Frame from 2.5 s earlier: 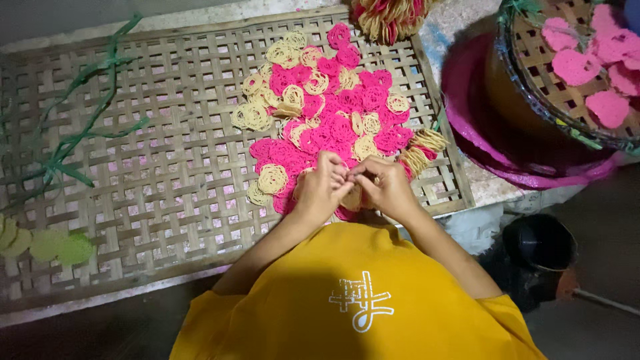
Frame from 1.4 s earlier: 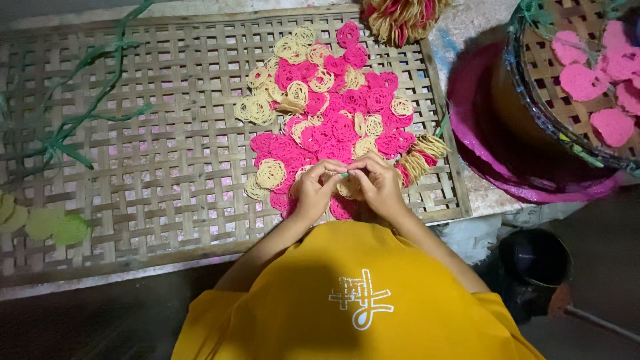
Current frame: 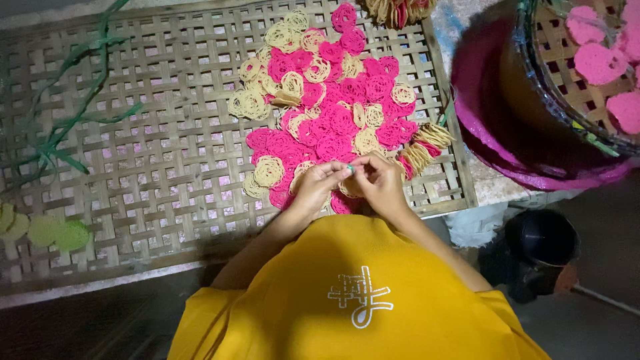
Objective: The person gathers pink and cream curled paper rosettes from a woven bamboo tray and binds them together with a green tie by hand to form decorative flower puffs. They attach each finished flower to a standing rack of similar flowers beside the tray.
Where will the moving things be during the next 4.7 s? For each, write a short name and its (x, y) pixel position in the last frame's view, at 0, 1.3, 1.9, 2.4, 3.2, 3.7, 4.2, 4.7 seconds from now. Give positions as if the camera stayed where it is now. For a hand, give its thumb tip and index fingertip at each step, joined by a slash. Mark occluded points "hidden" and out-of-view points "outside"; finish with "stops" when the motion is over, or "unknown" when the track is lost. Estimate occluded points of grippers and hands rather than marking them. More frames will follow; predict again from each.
string of pink and cream rosettes on a green tie: (410, 160) (398, 167) (399, 166) (402, 156) (399, 162) stops
cream rosette: hidden hidden hidden hidden (330, 166) (334, 166) (341, 177) (346, 177)
left hand: (347, 169)/(352, 168) (316, 171)/(329, 171) (333, 178)/(337, 176) (330, 183)/(336, 166) (321, 164)/(331, 165) (327, 165)/(330, 159) (326, 165)/(324, 161) (335, 168)/(335, 156)
right hand: (354, 167)/(354, 166) (362, 203)/(345, 188) (341, 185)/(338, 173) (368, 165)/(369, 163) (337, 171)/(341, 168) (338, 168)/(342, 163) (359, 185)/(357, 173) (354, 165)/(349, 164)

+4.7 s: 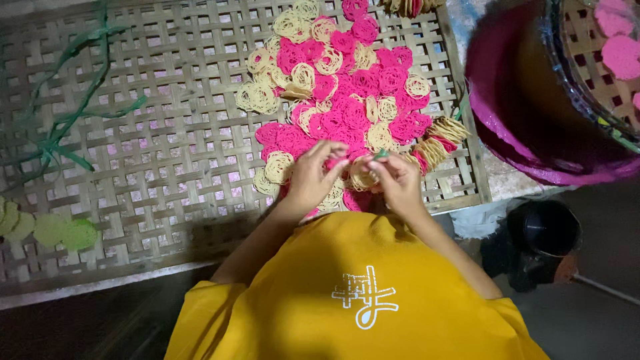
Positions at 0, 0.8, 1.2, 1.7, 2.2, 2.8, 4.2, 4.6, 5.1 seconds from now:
cream rosette: hidden hidden (323, 151) (345, 158) (358, 172) (357, 173) hidden hidden hidden
cream rosette: (296, 91) (296, 91) (296, 91) (296, 91) (296, 91) (292, 94) (325, 136) (346, 153) (353, 170)
left hand: (350, 165)/(350, 153) (341, 183)/(336, 164) (321, 147)/(325, 137) (337, 164)/(348, 150) (349, 166)/(355, 161) (296, 97)/(292, 91) (321, 143)/(319, 134) (338, 159)/(345, 150) (353, 159)/(355, 156)
right hand: (371, 162)/(365, 160) (364, 165)/(364, 163) (349, 169)/(352, 169) (350, 164)/(354, 164) (368, 167)/(365, 151) (360, 161)/(359, 163) (343, 163)/(348, 164) (350, 158)/(350, 158) (358, 167)/(362, 148)

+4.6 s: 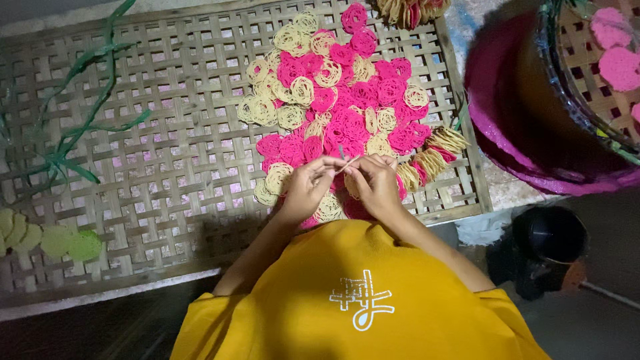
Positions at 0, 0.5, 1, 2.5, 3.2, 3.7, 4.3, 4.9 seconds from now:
cream rosette: (345, 165) (351, 183) (355, 183) hidden hidden hidden hidden hidden
cream rosette: hidden hidden hidden (339, 164) (352, 182) (351, 185) hidden hidden
cream rosette: (290, 117) (290, 117) (290, 117) (290, 117) (290, 117) (288, 115) (323, 144) (334, 157)
left hand: (337, 171)/(344, 163) (351, 171)/(354, 168) (311, 138)/(309, 126) (333, 164)/(346, 157) (338, 156)/(341, 135) (297, 126)/(294, 105) (311, 142)/(317, 133) (328, 159)/(335, 146)
right hand: (349, 170)/(349, 170) (357, 179)/(361, 160) (358, 172)/(357, 172) (348, 171)/(347, 170) (356, 174)/(355, 170) (352, 175)/(352, 173) (342, 174)/(345, 175) (342, 171)/(346, 172)

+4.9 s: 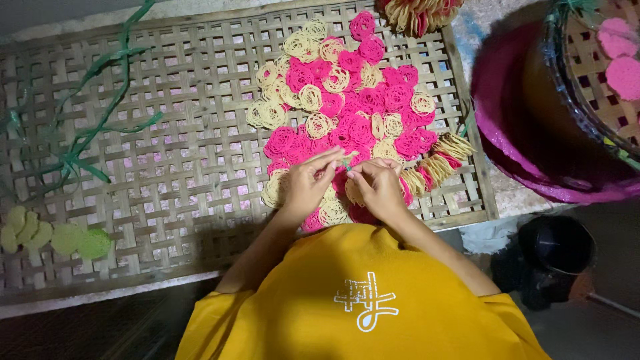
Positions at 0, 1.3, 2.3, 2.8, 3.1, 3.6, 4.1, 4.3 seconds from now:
cream rosette: (342, 161) (354, 189) hidden hidden hidden hidden hidden hidden
pink rosette: hidden (280, 131) (336, 163) (338, 165) (347, 169) (354, 177) (356, 183) (358, 185)
left hand: (335, 163)/(342, 150) (278, 140)/(277, 129) (339, 167)/(349, 148) (328, 163)/(339, 151) (335, 172)/(350, 159) (346, 175)/(352, 166) (343, 159)/(344, 147) (297, 152)/(284, 132)
right hand: (349, 175)/(353, 176) (357, 180)/(358, 177) (351, 174)/(351, 175) (352, 177)/(354, 177) (352, 176)/(357, 176) (363, 171)/(363, 160) (362, 182)/(359, 177) (363, 184)/(359, 180)

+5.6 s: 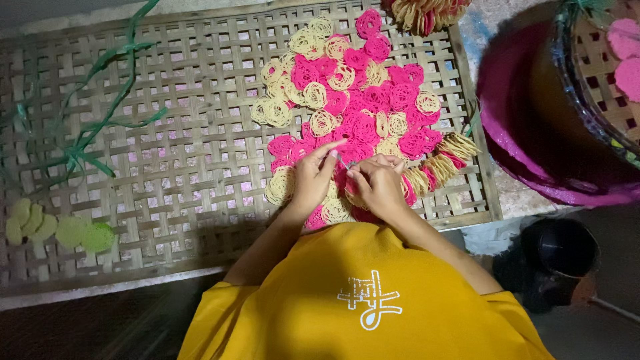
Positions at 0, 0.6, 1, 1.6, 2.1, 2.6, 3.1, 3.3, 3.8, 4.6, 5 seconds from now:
string of pink and cream rosettes on a green tie: (417, 180) (418, 181) (417, 181) (421, 183) (439, 177) (436, 176) (419, 181) (419, 179) (396, 150) (388, 154) (400, 140)
pink rosette: (331, 150) (339, 164) (346, 175) (356, 183) (364, 184) hidden hidden hidden hidden hidden hidden
left hand: (335, 153)/(343, 140) (339, 172)/(350, 158) (339, 175)/(346, 164) (346, 173)/(352, 167) (352, 171)/(344, 177) (365, 183)/(364, 175) (360, 177)/(362, 172) (350, 171)/(352, 164) (306, 138)/(308, 135) (289, 125)/(294, 124) (375, 114)/(385, 116)
right hand: (349, 173)/(353, 172) (352, 171)/(359, 173) (353, 174)/(359, 175) (359, 179)/(359, 171) (384, 186)/(374, 176) (370, 183)/(371, 177) (468, 117)/(471, 123) (476, 116)/(472, 122) (498, 128)/(494, 128) (485, 124)/(483, 125) (454, 120)/(450, 118)

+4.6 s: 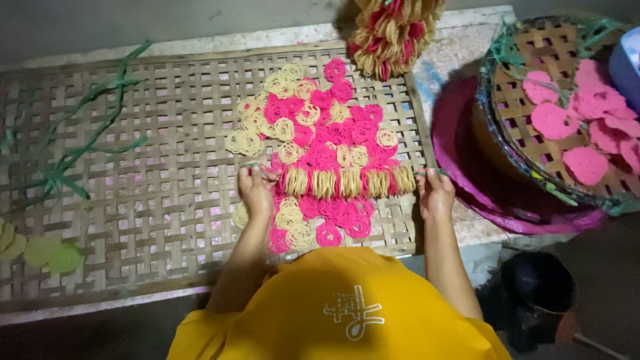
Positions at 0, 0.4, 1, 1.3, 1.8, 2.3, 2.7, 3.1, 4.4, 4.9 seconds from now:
string of pink and cream rosettes on a green tie: (345, 182) (347, 169) (357, 169) (357, 171) (348, 176) (328, 181) (326, 166) (333, 180) (352, 199) (355, 199)
left hand: (254, 155)/(259, 153) (326, 146)/(334, 148) (345, 152)/(353, 152) (346, 156)/(355, 150) (344, 164)/(351, 159) (341, 151)/(348, 149) (322, 136)/(330, 136) (324, 156)/(327, 143) (355, 182)/(362, 180) (363, 178)/(369, 173)
right hand: (431, 158)/(429, 158) (392, 153)/(388, 151) (367, 141)/(366, 130) (359, 161)/(351, 148) (349, 141)/(349, 139) (344, 163)/(342, 152) (343, 168)/(350, 168) (357, 184)/(361, 185) (377, 186)/(382, 185) (372, 175)/(370, 160)

